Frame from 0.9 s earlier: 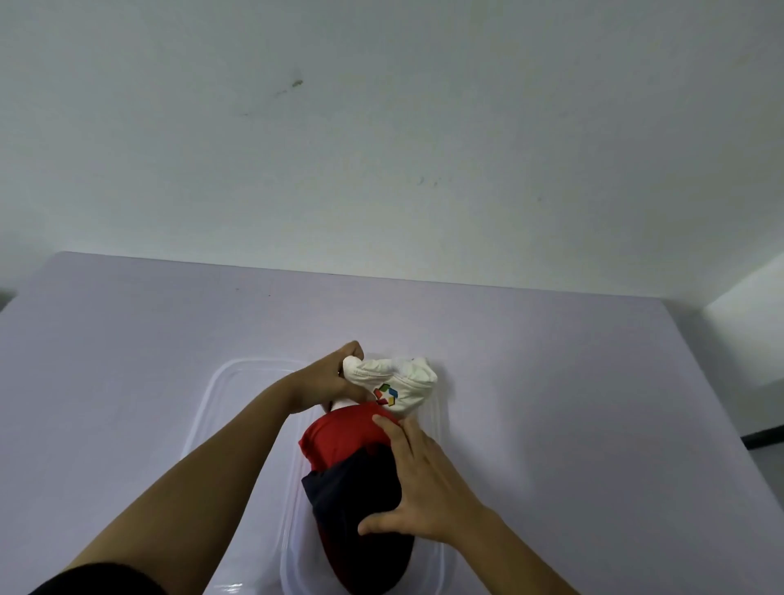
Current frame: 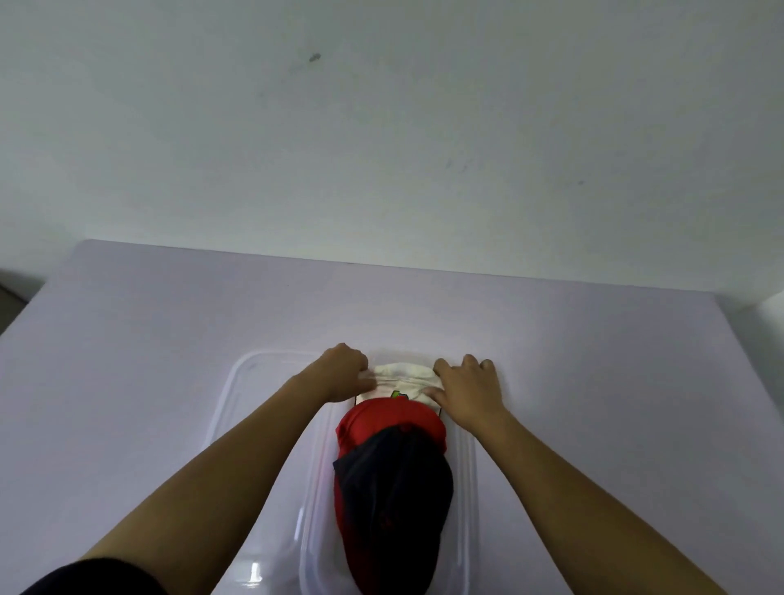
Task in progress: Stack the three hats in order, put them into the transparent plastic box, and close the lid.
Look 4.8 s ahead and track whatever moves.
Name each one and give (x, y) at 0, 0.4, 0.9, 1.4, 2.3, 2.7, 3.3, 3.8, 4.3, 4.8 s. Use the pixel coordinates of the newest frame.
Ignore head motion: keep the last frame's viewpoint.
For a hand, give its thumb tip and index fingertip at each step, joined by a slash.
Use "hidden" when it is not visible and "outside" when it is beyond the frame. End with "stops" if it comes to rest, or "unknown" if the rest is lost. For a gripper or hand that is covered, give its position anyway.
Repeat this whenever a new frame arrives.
stack of three caps (white, red, navy): (393, 476) (393, 477) (391, 477) (394, 474) (394, 474) (394, 474) (394, 474) (394, 474) (394, 474) (404, 436)
transparent plastic lid: (263, 466) (263, 466) (263, 466) (263, 466) (211, 381) (397, 472) (394, 482) (394, 476) (391, 476) (403, 439)
transparent plastic box: (391, 491) (391, 491) (391, 491) (391, 491) (391, 491) (391, 491) (391, 491) (391, 491) (391, 491) (403, 452)
left hand: (372, 376)/(354, 380) (366, 377)/(366, 372) (370, 414)/(364, 397) (322, 435)/(297, 410) (162, 427)/(109, 382) (324, 440)/(303, 439) (345, 437)/(339, 400) (342, 436)/(338, 400) (339, 450)/(315, 412) (340, 527)/(342, 501)
right hand: (426, 382)/(441, 366) (427, 403)/(429, 402) (420, 428)/(431, 416) (427, 497)/(450, 462) (442, 500)/(479, 454) (454, 446)/(487, 411) (443, 458)/(476, 424) (439, 453)/(473, 421) (461, 480)/(494, 451) (450, 551)/(454, 516)

